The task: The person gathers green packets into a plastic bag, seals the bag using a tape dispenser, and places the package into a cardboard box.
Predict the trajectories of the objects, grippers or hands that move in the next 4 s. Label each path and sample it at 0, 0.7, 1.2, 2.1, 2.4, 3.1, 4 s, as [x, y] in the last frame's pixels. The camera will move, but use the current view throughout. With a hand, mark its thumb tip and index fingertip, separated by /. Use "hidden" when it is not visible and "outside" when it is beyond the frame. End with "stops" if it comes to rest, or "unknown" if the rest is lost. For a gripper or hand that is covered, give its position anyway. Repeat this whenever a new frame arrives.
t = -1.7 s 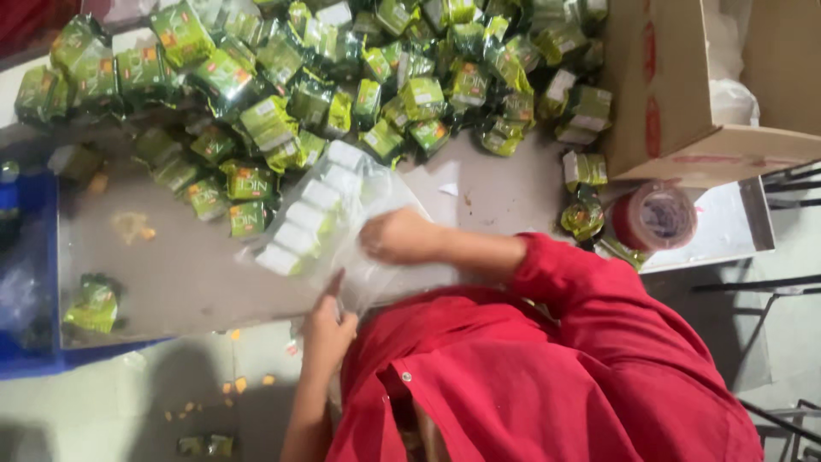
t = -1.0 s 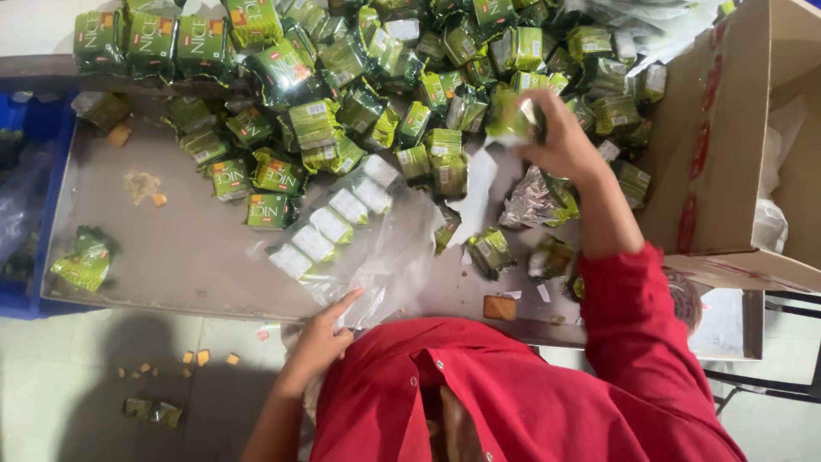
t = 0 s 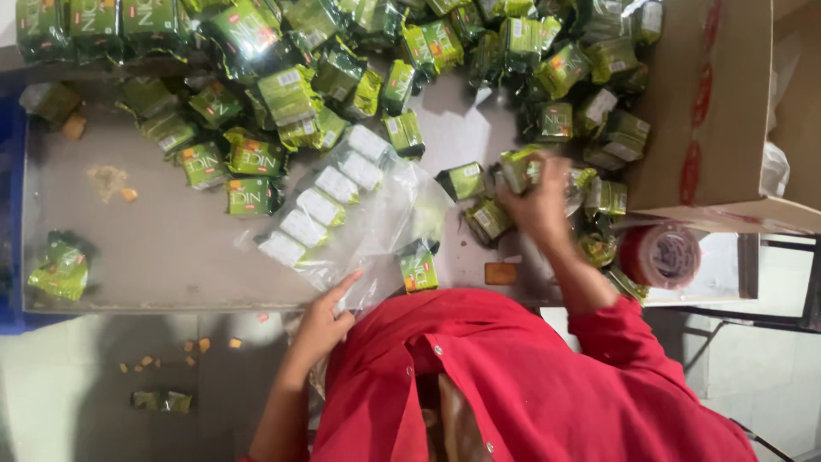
clear plastic bag of packets: [346, 216] [334, 207] [344, 198] [364, 220] [382, 215] [378, 217] [394, 236]
bunch of green biscuit packets: [520, 169] [437, 183] [396, 290] [404, 237] [395, 255] stops
bunch of green biscuit packets: hidden hidden hidden hidden [401, 102] [396, 67] [396, 98]
left hand: [350, 318]/[360, 272] [335, 307]/[345, 262] [356, 273]/[346, 225] [376, 313]/[383, 267] [378, 311]/[384, 278] [374, 305]/[385, 269] [376, 314]/[387, 278]
right hand: [522, 176]/[544, 149] [436, 190]/[430, 137] [408, 262]/[389, 229] [423, 218]/[439, 217] [387, 113]/[385, 110] [398, 98]/[402, 55] [399, 122]/[389, 80]

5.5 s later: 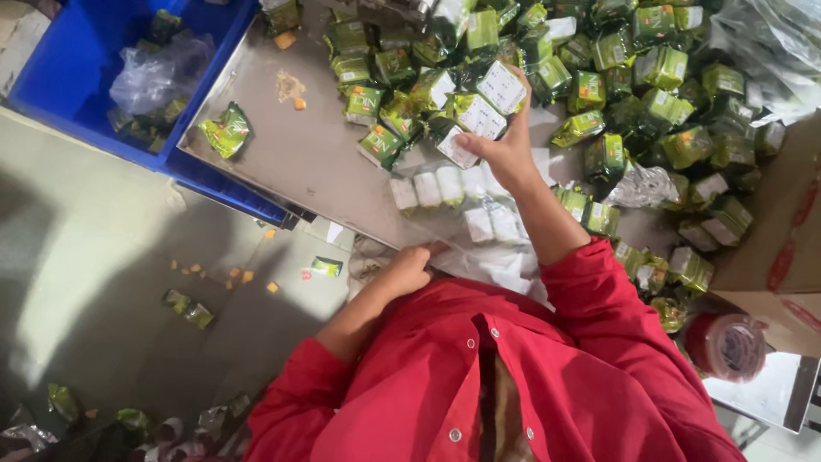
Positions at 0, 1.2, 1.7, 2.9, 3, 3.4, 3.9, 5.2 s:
clear plastic bag of packets: [472, 216] [481, 179] [486, 176] [488, 179] [486, 188] [476, 181] [466, 161] [493, 181]
bunch of green biscuit packets: [503, 223] hidden hidden [541, 192] [538, 198] [535, 196] [565, 174] hidden
bunch of green biscuit packets: [480, 115] [472, 246] [464, 241] [459, 198] [454, 206] [438, 189] [432, 176] hidden
left hand: [427, 270]/[451, 241] [438, 247]/[462, 216] [441, 251]/[469, 215] [441, 256]/[472, 219] [443, 260]/[476, 225] [415, 257]/[436, 237] [420, 250]/[437, 225] [456, 228]/[490, 178]
right hand: [458, 141]/[506, 67] [481, 227]/[465, 219] [470, 235]/[471, 214] [455, 248]/[456, 235] [451, 243]/[451, 233] [496, 234]/[504, 215] [502, 247]/[511, 208] [494, 235]/[497, 229]

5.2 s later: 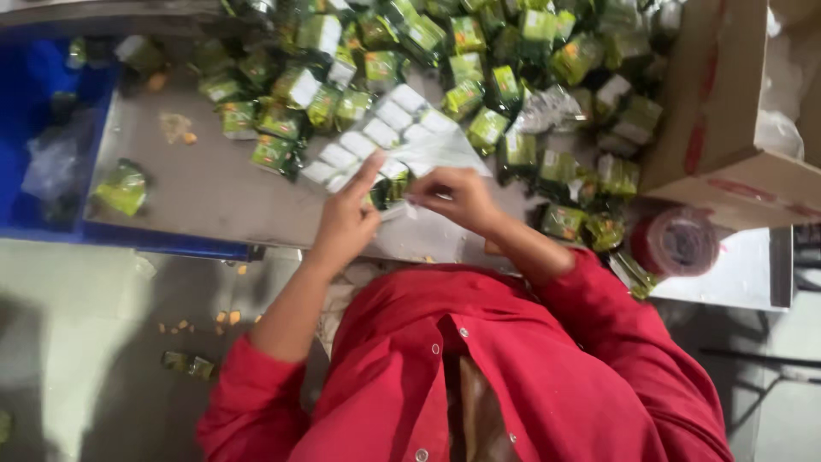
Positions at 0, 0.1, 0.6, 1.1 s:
clear plastic bag of packets: [391, 151] [393, 152] [375, 159] outside
left hand: [373, 208]/[379, 150] [367, 212]/[375, 151] [398, 209]/[406, 203] [358, 252]/[348, 232]
right hand: [420, 202]/[420, 195] [390, 164]/[388, 157] [382, 163]/[353, 124] outside

